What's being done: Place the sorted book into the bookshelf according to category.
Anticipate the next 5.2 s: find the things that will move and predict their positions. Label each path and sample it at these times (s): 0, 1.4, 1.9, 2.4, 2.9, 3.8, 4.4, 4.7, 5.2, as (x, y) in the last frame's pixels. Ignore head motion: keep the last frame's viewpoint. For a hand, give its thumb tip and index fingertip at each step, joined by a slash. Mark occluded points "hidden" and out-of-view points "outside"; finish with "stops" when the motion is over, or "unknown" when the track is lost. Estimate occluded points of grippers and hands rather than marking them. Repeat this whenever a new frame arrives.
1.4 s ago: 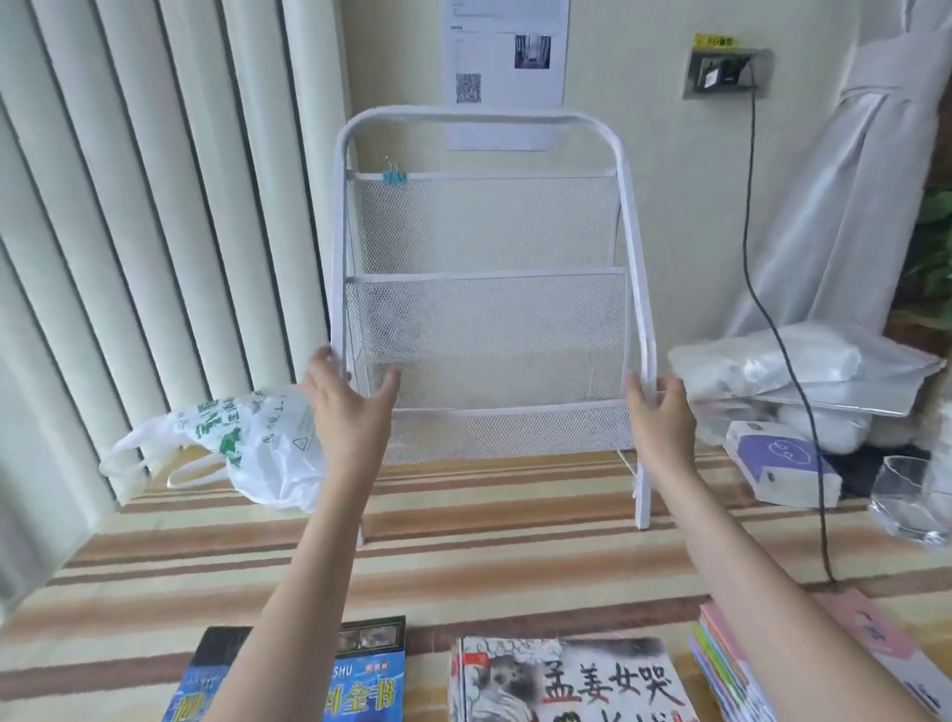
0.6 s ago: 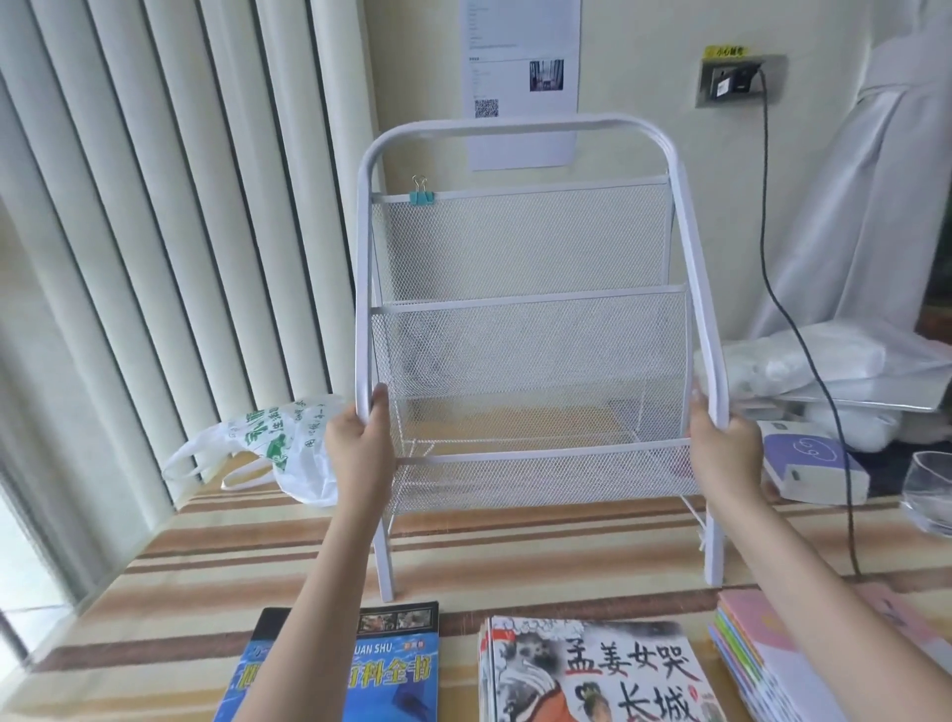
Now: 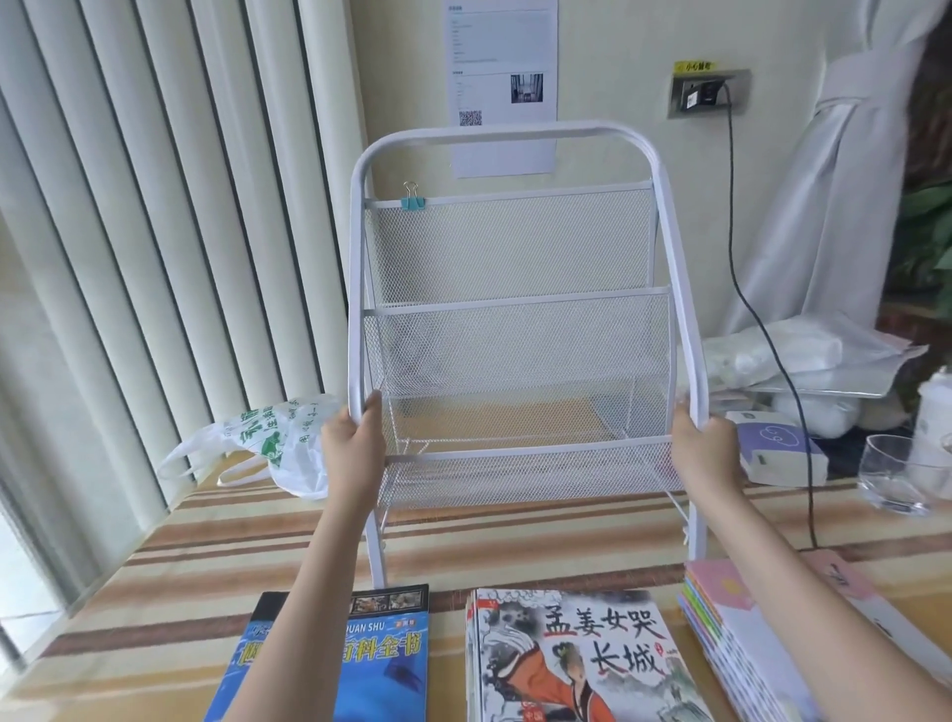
stack of pink storybooks: (788, 655) outside outside outside outside (569, 311) (440, 371) (440, 385) (439, 400)
left hand: (375, 389)/(383, 428) (774, 621)/(726, 639) (832, 616)/(783, 634) (904, 575)/(801, 498) (907, 550)/(805, 494) (557, 194)/(493, 184) (416, 303)/(383, 294) (416, 323)/(388, 317) (418, 328)/(374, 315)
right hand: (682, 393)/(682, 439) (861, 632)/(845, 600) (871, 628)/(848, 601) outside outside/(905, 502) (620, 214)/(617, 193) (462, 311)/(484, 299) (455, 322)/(476, 315) (454, 339)/(479, 342)

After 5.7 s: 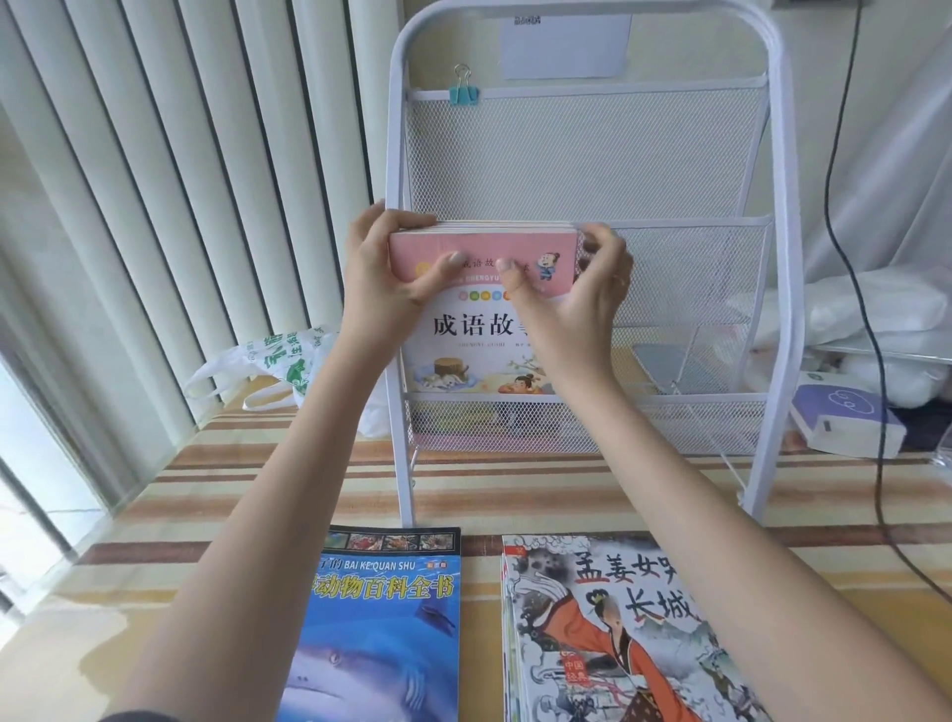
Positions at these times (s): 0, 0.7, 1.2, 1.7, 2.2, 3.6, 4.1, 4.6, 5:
stack of picture books with red-robed woman cover: (625, 649) (625, 649) (625, 649) (625, 649) (643, 672) (652, 681) (643, 677) (658, 664) (702, 608)
left hand: (459, 251)/(437, 227) (462, 206)/(463, 250) (477, 207)/(474, 248) (524, 357)/(501, 289) (553, 534)/(515, 528) (564, 566)/(546, 547) (562, 588)/(533, 545) (576, 574)/(507, 497) (597, 533)/(587, 483)
right hand: (503, 260)/(567, 235) (507, 214)/(514, 244) (517, 215)/(522, 240) (548, 354)/(562, 255) (676, 554)/(693, 517) (687, 575)/(710, 615) (677, 570)/(689, 569) (700, 553)/(730, 519) (752, 503)/(806, 423)

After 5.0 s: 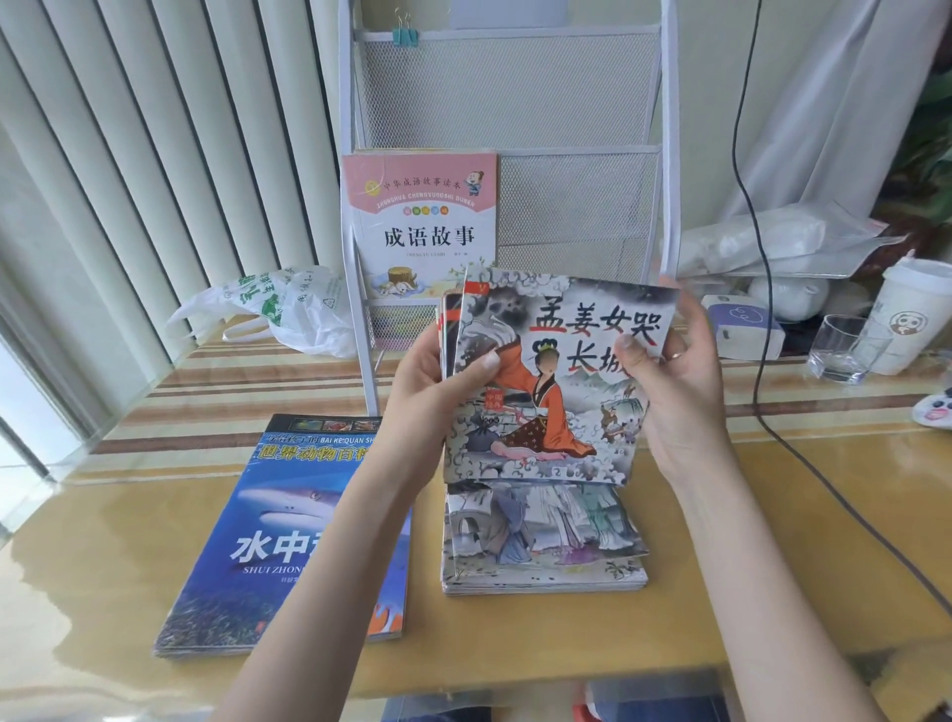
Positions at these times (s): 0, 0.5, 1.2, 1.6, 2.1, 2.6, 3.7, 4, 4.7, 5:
stack of picture books with red-robed woman cover: (550, 380) (541, 427) (528, 284) outside (429, 37) (435, 132) (435, 140) (431, 133) stops
stack of picture books with three figures and umbrella cover: (543, 529) (543, 529) (543, 529) (543, 529) hidden hidden hidden hidden (533, 503) (532, 505)
left hand: (501, 366)/(496, 335) (487, 319)/(483, 325) (461, 137)/(444, 232) outside outside (394, 45)/(377, 84) (360, 72)/(366, 57) (353, 81)/(359, 43) (478, 440)/(454, 419) (468, 426)/(468, 435)
right hand: (610, 341)/(652, 285) (611, 322)/(597, 329) (632, 171)/(653, 233) outside outside (483, 62)/(488, 84) (476, 80)/(460, 78) (525, 88)/(485, 59) (571, 469)/(580, 429) (580, 471)/(593, 438)

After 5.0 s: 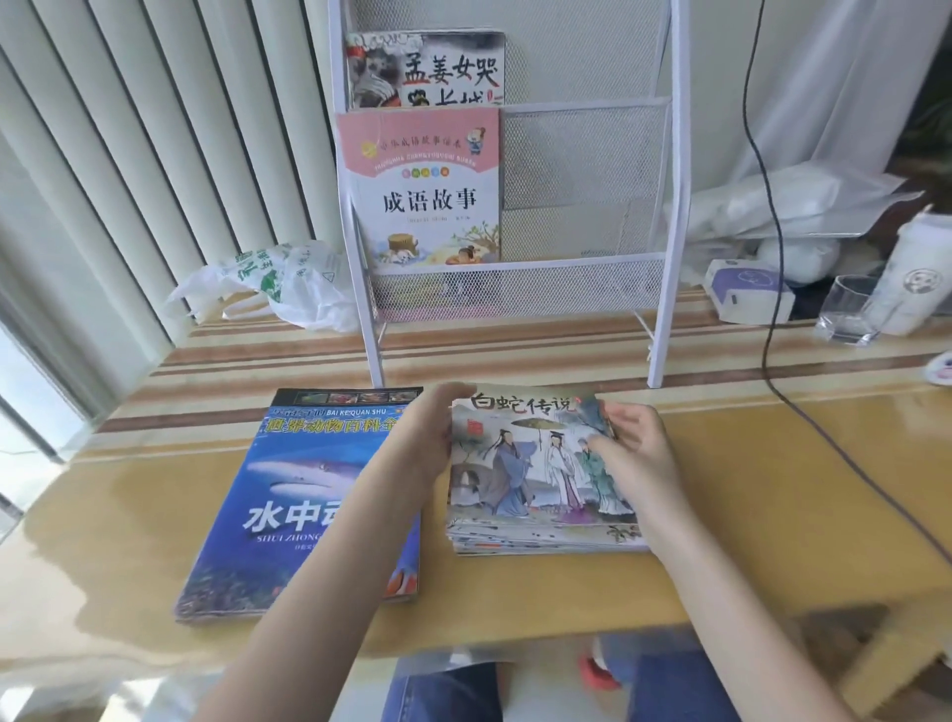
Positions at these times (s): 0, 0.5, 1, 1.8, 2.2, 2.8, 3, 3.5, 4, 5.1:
stack of picture books with three figures and umbrella cover: (543, 469) (564, 411) (548, 394) (552, 387) (548, 389) outside outside (590, 17) (581, 96) (580, 112)
left hand: (475, 394)/(475, 404) (537, 318)/(505, 332) (481, 280)/(504, 284) (484, 292)/(501, 280) (526, 310)/(512, 318) outside outside outside (554, 11)/(530, 18) (547, 54)/(534, 24)
right hand: (589, 436)/(602, 403) (643, 351)/(637, 340) (613, 289)/(608, 292) (624, 292)/(611, 302) (639, 304)/(631, 337) outside outside outside outside/(575, 24) (556, 27)/(571, 16)

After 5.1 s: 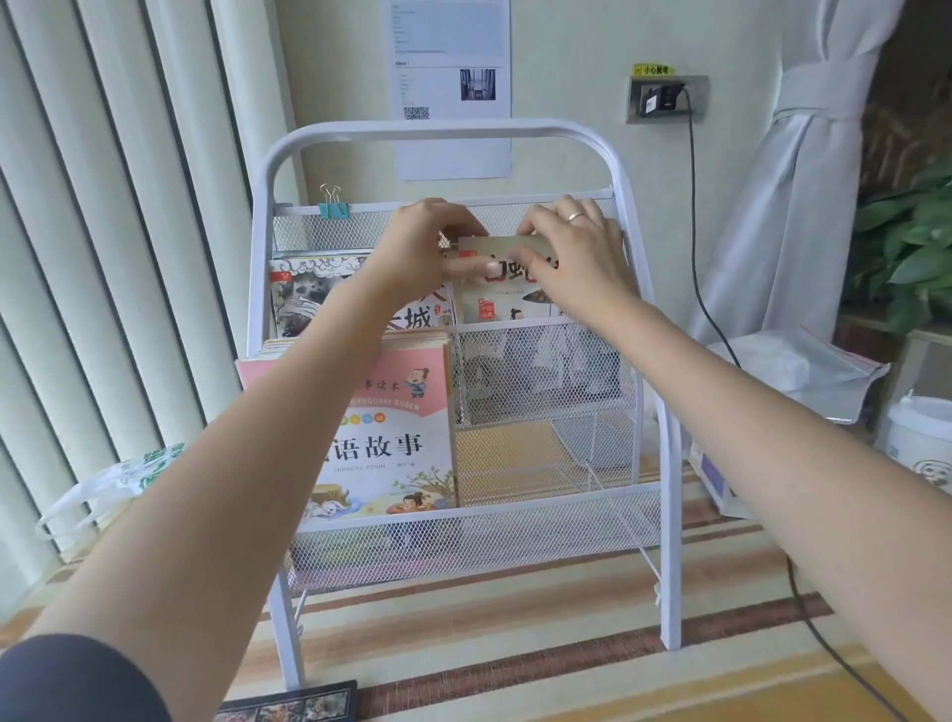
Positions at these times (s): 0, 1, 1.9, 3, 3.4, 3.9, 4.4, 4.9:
stack of blue shark-cover books: (290, 707) (290, 707) (290, 707) (290, 707) outside outside outside outside
left hand: (497, 271)/(481, 241) (492, 250)/(480, 249) (435, 184)/(455, 231) (325, 247)/(341, 284) outside outside outside (336, 618)/(319, 648)
right hand: (505, 247)/(519, 234) (530, 247)/(519, 238) (441, 266)/(472, 222) (400, 327)/(386, 322) outside outside outside/(504, 637) (491, 623)/(506, 645)

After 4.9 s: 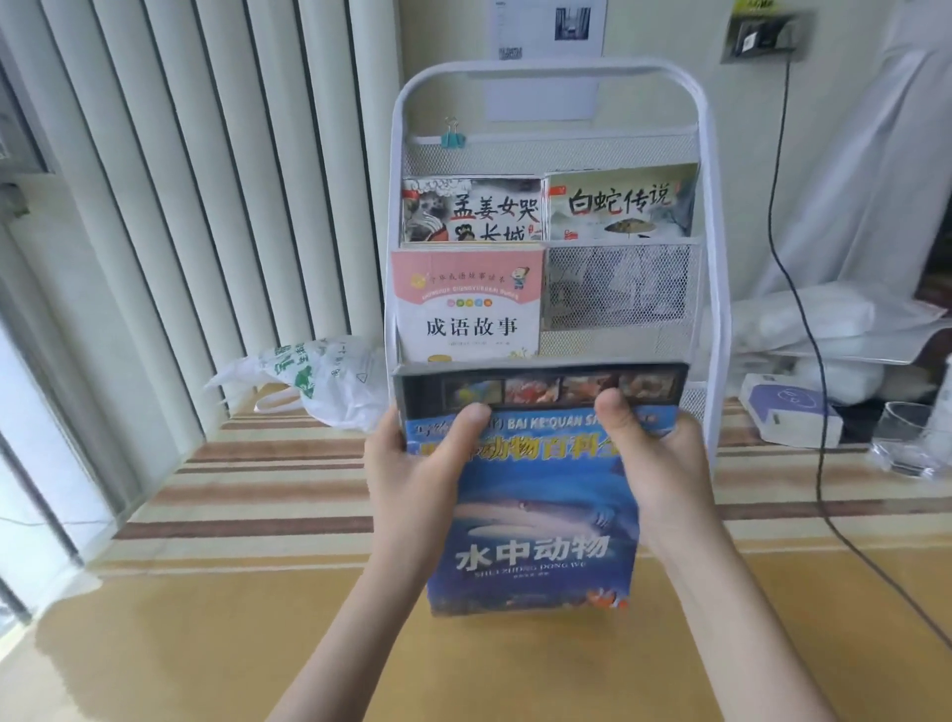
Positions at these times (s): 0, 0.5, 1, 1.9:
stack of blue shark-cover books: (535, 499) (661, 229) (624, 330) (616, 334)
left hand: (475, 402)/(470, 407) (649, 119)/(610, 166) (607, 227)/(558, 205) (585, 212)/(545, 203)
right hand: (587, 384)/(588, 421) (732, 98)/(708, 128) (652, 235)/(681, 191) (651, 176)/(653, 179)

